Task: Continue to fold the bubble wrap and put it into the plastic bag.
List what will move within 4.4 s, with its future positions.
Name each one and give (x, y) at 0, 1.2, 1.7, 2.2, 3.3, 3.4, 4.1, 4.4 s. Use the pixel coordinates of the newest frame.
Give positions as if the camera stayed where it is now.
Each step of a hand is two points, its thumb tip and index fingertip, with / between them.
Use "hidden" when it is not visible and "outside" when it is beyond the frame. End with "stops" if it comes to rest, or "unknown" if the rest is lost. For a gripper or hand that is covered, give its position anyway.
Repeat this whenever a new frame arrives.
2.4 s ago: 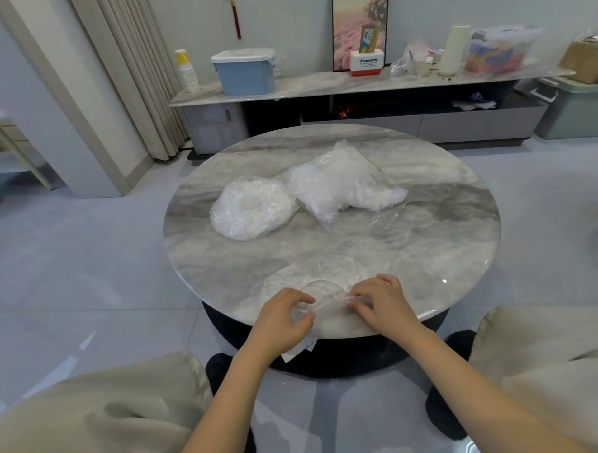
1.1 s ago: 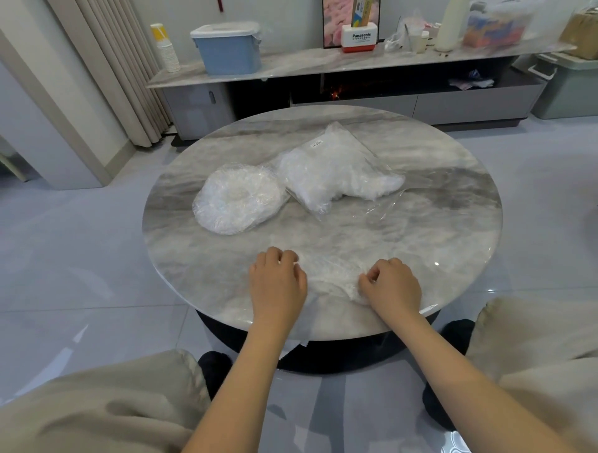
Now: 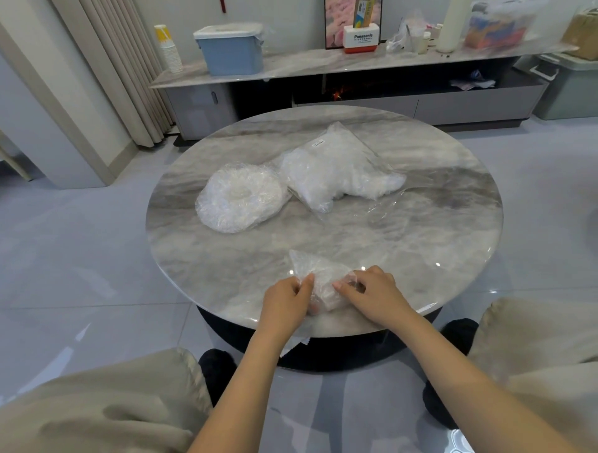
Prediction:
clear plastic wrap piece: (323, 279) (340, 281) (341, 284) (341, 289) (337, 253) (340, 244) (371, 190) (357, 195)
left hand: (312, 273)/(303, 303) (345, 299)/(335, 264) (331, 297)/(335, 268) (331, 286)/(318, 303) (310, 242)/(315, 245) (312, 233)/(315, 236) (335, 197)/(339, 192) (348, 204)/(332, 180)
right hand: (332, 283)/(341, 296) (356, 298)/(346, 283) (343, 295)/(334, 280) (349, 277)/(364, 294) (365, 244)/(348, 239) (370, 238)/(354, 232) (381, 196)/(375, 187) (363, 191)/(360, 181)

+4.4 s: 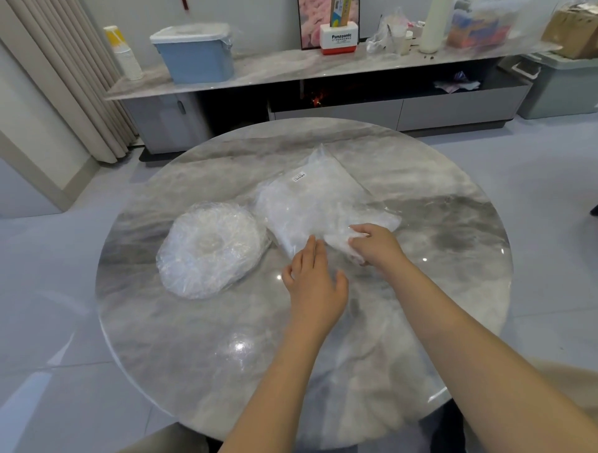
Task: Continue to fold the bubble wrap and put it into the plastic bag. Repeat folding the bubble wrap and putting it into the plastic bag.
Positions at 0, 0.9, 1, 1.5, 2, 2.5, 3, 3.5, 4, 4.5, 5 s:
clear plastic wrap piece: (346, 242) (320, 237) (323, 245) (318, 246) stops
clear plastic wrap piece: hidden hidden hidden hidden (209, 249) (249, 316) (297, 366) (313, 375) (331, 368) (302, 362) (310, 379)
left hand: (337, 264)/(316, 233) (326, 277)/(317, 249) (323, 279)/(316, 251) (259, 274)/(245, 247) (232, 262)/(229, 260) (274, 334)/(279, 326) (291, 406)/(288, 387) (266, 371)/(265, 378) (298, 382)/(298, 375) (330, 411)/(335, 346) (317, 391)/(333, 393)
right hand: (352, 239)/(348, 225) (321, 233)/(329, 224) (328, 238)/(333, 229) (304, 278)/(303, 269) (290, 291)/(286, 283) (296, 334)/(287, 296) (335, 372)/(336, 372) (355, 358)/(371, 377) (356, 355)/(365, 346) (340, 369)/(348, 362) (358, 386)/(316, 377)

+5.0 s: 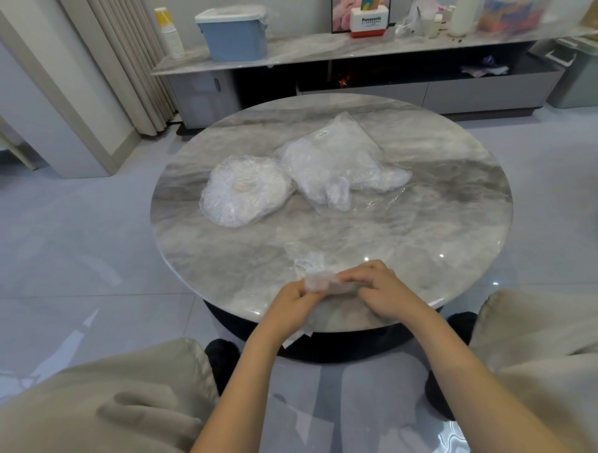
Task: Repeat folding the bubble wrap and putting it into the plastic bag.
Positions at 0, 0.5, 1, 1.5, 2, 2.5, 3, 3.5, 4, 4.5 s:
clear plastic wrap piece: (325, 277) (324, 277) (329, 274) (333, 278) (334, 280) (333, 287) (331, 289) (345, 267) (374, 191) (353, 187)
left hand: (331, 280)/(343, 286) (316, 262)/(308, 269) (331, 287)/(327, 260) (334, 287)/(324, 260) (323, 290)/(331, 269) (313, 272)/(314, 279) (312, 276)/(307, 278) (334, 242)/(330, 245) (331, 197)/(332, 190) (346, 199)/(330, 174)
right hand: (364, 290)/(330, 278) (336, 277)/(358, 293) (344, 276)/(347, 267) (353, 285)/(344, 273) (337, 300)/(334, 277) (342, 275)/(353, 283) (353, 280)/(346, 265) (337, 259)/(335, 245) (386, 189)/(379, 176) (356, 186)/(349, 172)

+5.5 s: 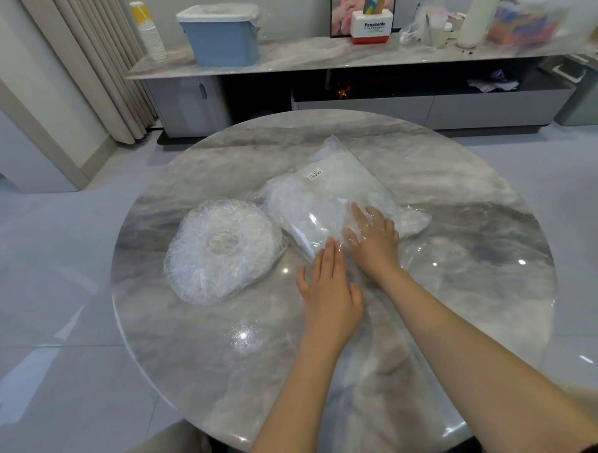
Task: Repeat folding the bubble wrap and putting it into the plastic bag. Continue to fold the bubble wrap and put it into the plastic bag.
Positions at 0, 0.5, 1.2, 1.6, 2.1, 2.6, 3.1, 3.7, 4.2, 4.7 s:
clear plastic wrap piece: hidden hidden (222, 252) (224, 286) (287, 372) (342, 395) (335, 392) (338, 376) (328, 378) (332, 392)
left hand: (350, 279)/(335, 239) (336, 275)/(323, 240) (265, 291)/(243, 263) (280, 310)/(265, 278) (320, 412)/(333, 403) (323, 411)/(315, 400) (280, 364)/(279, 378) (276, 358)/(271, 354) (359, 432)/(359, 365) (346, 407)/(334, 434)
right hand: (348, 228)/(355, 203) (355, 259)/(353, 250) (323, 297)/(315, 286) (325, 316)/(318, 297) (341, 376)/(325, 374) (376, 373)/(382, 390) (383, 364)/(405, 392) (395, 362)/(403, 360) (387, 394)/(389, 381) (380, 425)/(342, 389)

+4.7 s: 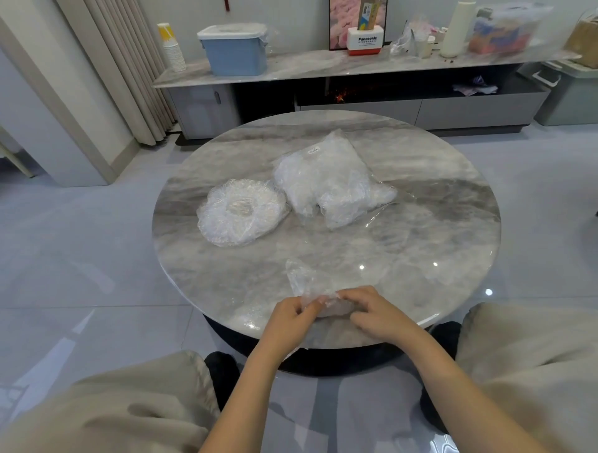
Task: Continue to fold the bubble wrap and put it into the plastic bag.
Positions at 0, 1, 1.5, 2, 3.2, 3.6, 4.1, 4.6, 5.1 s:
clear plastic wrap piece: (319, 292) (314, 283) (313, 284) (321, 289) (318, 298) (320, 298) (326, 260) (332, 219) (334, 207)
left hand: (327, 293)/(320, 321) (313, 297)/(310, 271) (323, 307)/(311, 275) (318, 297)/(327, 286) (309, 290)/(302, 281) (307, 289)/(304, 289) (318, 248)/(320, 252) (318, 206)/(325, 212) (327, 216)/(318, 194)
right hand: (352, 315)/(326, 294) (325, 284)/(333, 289) (330, 294)/(319, 285) (332, 297)/(324, 295) (328, 290)/(322, 283) (330, 283)/(323, 272) (325, 250)/(328, 258) (341, 209)/(338, 218) (346, 195)/(343, 201)

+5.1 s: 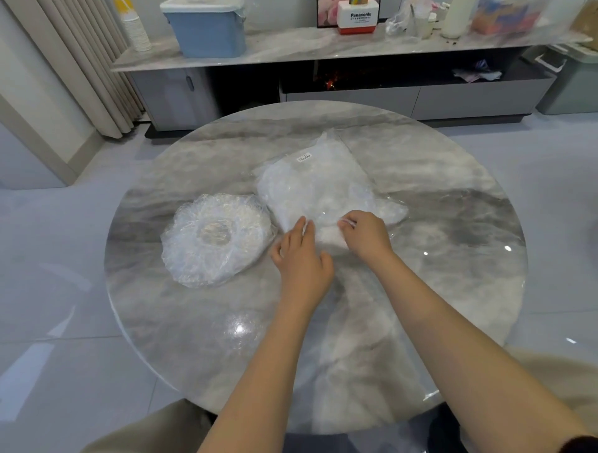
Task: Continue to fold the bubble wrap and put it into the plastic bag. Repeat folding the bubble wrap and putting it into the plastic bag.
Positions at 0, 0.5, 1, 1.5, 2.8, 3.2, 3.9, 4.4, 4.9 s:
clear plastic wrap piece: (329, 234) (323, 207) (329, 215) (329, 226) stops
clear plastic wrap piece: hidden hidden hidden (208, 245) (277, 341) (289, 345) (310, 359) (301, 351) (301, 344)
left hand: (322, 251)/(309, 220) (323, 254)/(314, 224) (320, 254)/(301, 220) (292, 262)/(285, 238) (294, 367)/(299, 346) (294, 365)/(294, 369) (289, 348)/(290, 337) (270, 328)/(264, 360) (265, 313)/(245, 317)
right hand: (343, 219)/(340, 225) (325, 201)/(323, 199) (331, 200)/(351, 190) (331, 235)/(342, 214) (323, 347)/(321, 341) (329, 359)/(327, 359) (347, 325)/(342, 335) (333, 319)/(335, 326) (334, 317)/(340, 310)

